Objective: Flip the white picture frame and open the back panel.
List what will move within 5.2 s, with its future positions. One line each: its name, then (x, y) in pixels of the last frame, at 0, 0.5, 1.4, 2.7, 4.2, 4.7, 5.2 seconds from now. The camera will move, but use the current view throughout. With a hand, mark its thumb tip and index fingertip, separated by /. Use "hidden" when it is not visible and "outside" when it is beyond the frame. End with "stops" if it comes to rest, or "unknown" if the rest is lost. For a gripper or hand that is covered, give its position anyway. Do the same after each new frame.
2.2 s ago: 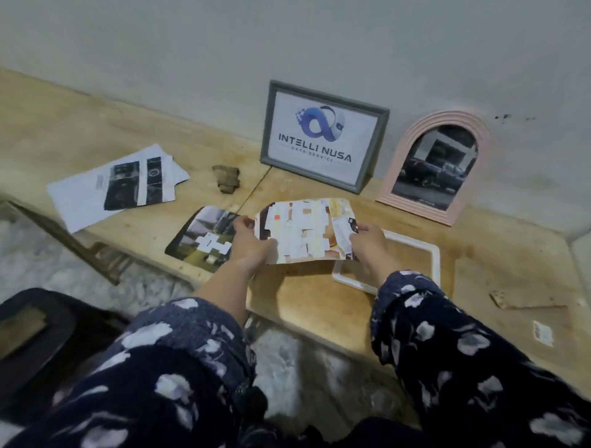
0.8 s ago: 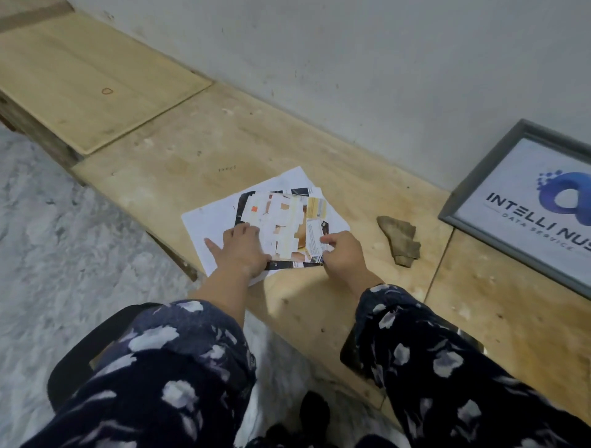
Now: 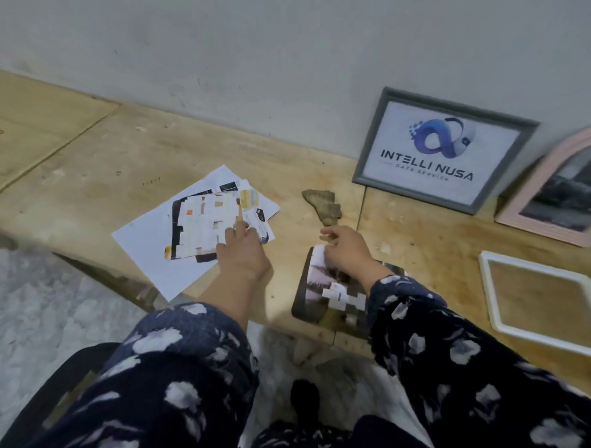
car brochure picture: (344, 295) (355, 297) (529, 303) outside outside outside hidden
brown back panel with stand: outside outside outside outside outside (559, 294) (551, 300)
left hand: (257, 249)/(252, 231) (313, 285)/(301, 269) (457, 272)/(453, 254) (553, 300)/(546, 283) outside (535, 312)/(500, 253) (520, 317)/(495, 258)
right hand: (329, 246)/(321, 232) (402, 321)/(400, 296) (576, 334)/(568, 303) outside outside outside outside

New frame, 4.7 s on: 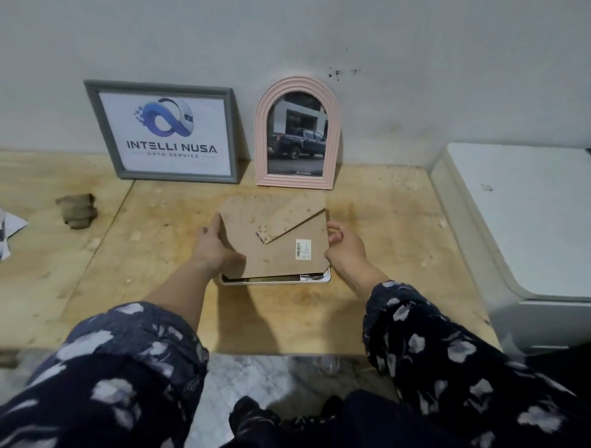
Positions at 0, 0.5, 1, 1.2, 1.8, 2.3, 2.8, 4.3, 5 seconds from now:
white picture frame: (275, 268) (275, 268) (275, 268) (275, 252) (274, 249) (273, 249) (274, 249) (269, 250) (263, 253)
brown back panel with stand: (274, 236) (275, 242) (276, 249) (276, 250) stops
left hand: (245, 257)/(217, 214) (243, 265)/(219, 219) (243, 269)/(227, 237) (243, 269)/(231, 240) (243, 273)/(243, 222) (243, 272)/(242, 223) (243, 274)/(249, 215) (241, 275)/(235, 233) (240, 275)/(234, 232)
right hand: (327, 255)/(324, 226) (328, 264)/(326, 233) (325, 262)/(323, 240) (324, 261)/(324, 245) (325, 259)/(329, 253) (324, 264)/(315, 225) (318, 267)/(305, 230) (306, 260)/(288, 234) (308, 283)/(296, 282)

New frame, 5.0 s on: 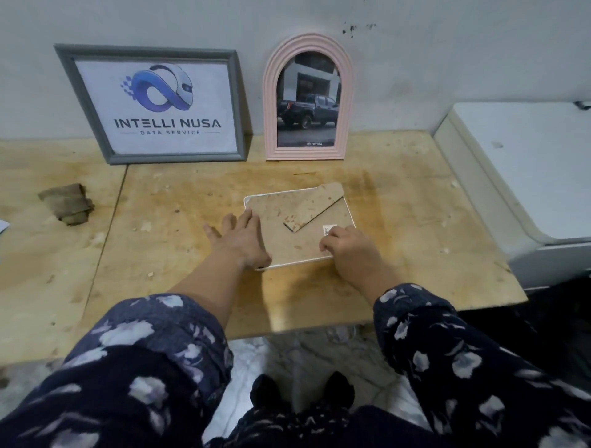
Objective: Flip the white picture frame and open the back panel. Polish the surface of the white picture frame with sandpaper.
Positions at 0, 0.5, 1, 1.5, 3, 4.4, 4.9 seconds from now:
car brochure picture: hidden hidden hidden (131, 254) (85, 221) (217, 187) (208, 185)
white picture frame: (300, 228) (305, 228) (268, 236) (132, 252) (88, 222) (218, 189) (208, 185)
crumpled brown sandpaper piece: (67, 203) (67, 203) (67, 203) (67, 203) (141, 151) (259, 148) (254, 172)
left hand: (271, 255)/(256, 212) (266, 254)/(255, 231) (210, 248)/(225, 251) (87, 302)/(118, 292) (18, 249)/(44, 244) (160, 205)/(182, 213) (146, 210)/(164, 209)
right hand: (342, 255)/(330, 255) (305, 256)/(299, 251) (252, 230)/(264, 233) (160, 207)/(153, 217) (125, 139)/(128, 138) (274, 162)/(246, 133) (267, 184)/(238, 159)

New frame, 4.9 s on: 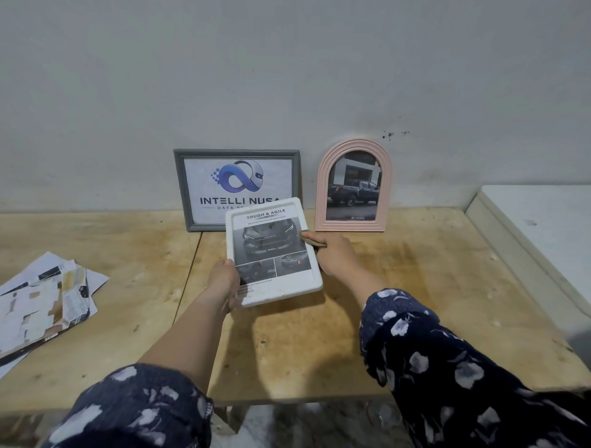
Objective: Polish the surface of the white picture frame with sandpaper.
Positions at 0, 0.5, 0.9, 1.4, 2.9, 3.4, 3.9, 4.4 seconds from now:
car brochure picture: (272, 251) (267, 249) (274, 256) (271, 244) (273, 293) stops
white picture frame: (272, 251) (267, 250) (274, 257) (271, 245) (273, 294) stops
crumpled brown sandpaper piece: (313, 242) (316, 261) (327, 274) (326, 266) (314, 293) (278, 255) (273, 280) (276, 299)
left hand: (222, 271)/(234, 270) (224, 262)/(232, 263) (240, 272)/(242, 273) (237, 260)/(237, 262) (229, 292)/(229, 299) (270, 335)/(229, 305) stops
right hand: (326, 253)/(302, 232) (330, 269)/(303, 251) (339, 287)/(318, 263) (334, 281)/(320, 256) (301, 277)/(306, 276) (276, 251)/(275, 253) (292, 283)/(271, 277) (280, 293)/(269, 292)

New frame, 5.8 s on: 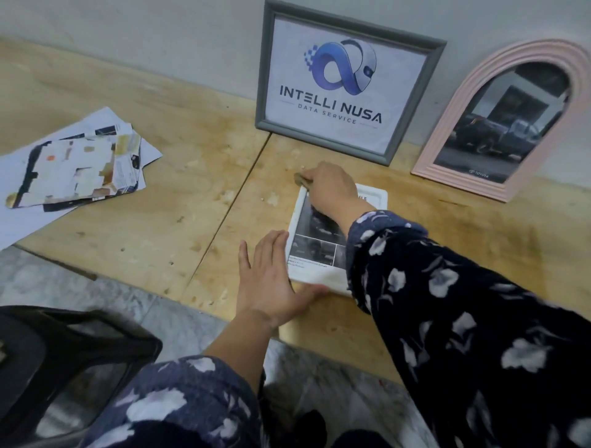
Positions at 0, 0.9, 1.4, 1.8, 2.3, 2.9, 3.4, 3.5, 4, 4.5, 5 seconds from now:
car brochure picture: (328, 238) (335, 229) (337, 229) (338, 234) (336, 235) (337, 237) (334, 237) (334, 237) (334, 235) (336, 230) (277, 171)
white picture frame: (332, 236) (335, 230) (337, 230) (338, 235) (336, 235) (337, 236) (334, 237) (334, 237) (334, 235) (336, 230) (281, 170)
crumpled brown sandpaper piece: (303, 180) (295, 265) (301, 259) (330, 273) (358, 275) (351, 177) (327, 184) (335, 186) (377, 195) (376, 189) (245, 113)
left hand: (326, 279)/(283, 227) (322, 278)/(278, 223) (331, 281)/(288, 227) (332, 282)/(288, 230) (329, 282)/(286, 230) (304, 195)/(295, 184) (305, 191)/(300, 186) (305, 191)/(300, 186) (306, 191)/(299, 188) (289, 181)/(302, 193) (200, 101)/(224, 118)
right hand: (310, 179)/(304, 183) (312, 264)/(278, 265) (318, 251)/(291, 252) (345, 265)/(318, 271) (364, 267)/(350, 272) (369, 174)/(344, 171) (340, 181)/(321, 188) (349, 182)/(330, 189) (390, 201)/(376, 192) (388, 193)/(372, 179) (247, 116)/(247, 117)

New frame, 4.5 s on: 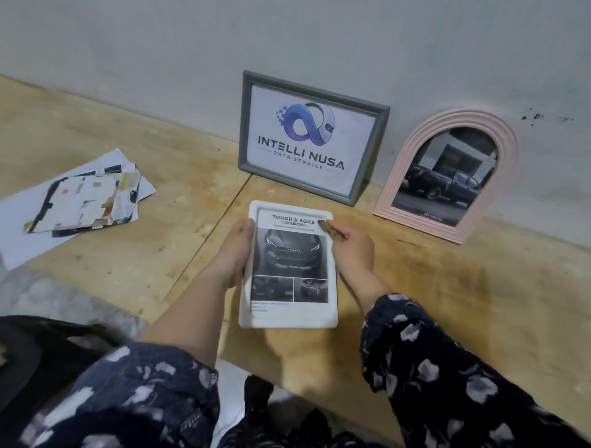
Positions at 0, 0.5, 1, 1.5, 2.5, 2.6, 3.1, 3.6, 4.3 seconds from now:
car brochure picture: (290, 263) (227, 215) (51, 141) (28, 121) (338, 123) (387, 140) outside outside outside
white picture frame: (290, 263) (230, 215) (51, 141) (28, 121) (337, 124) (387, 142) outside outside outside
crumpled brown sandpaper piece: (328, 228) (193, 174) (84, 151) (173, 162) hidden hidden hidden hidden hidden
left hand: (249, 220)/(263, 229) (162, 164)/(185, 174) outside outside (294, 59)/(307, 110) (343, 71)/(353, 126) (576, 147)/(577, 206) outside (544, 181)/(541, 224)
right hand: (338, 232)/(325, 220) (196, 176)/(195, 177) (103, 137)/(61, 140) (178, 170)/(174, 157) (403, 107)/(389, 105) (466, 121)/(444, 116) outside outside outside

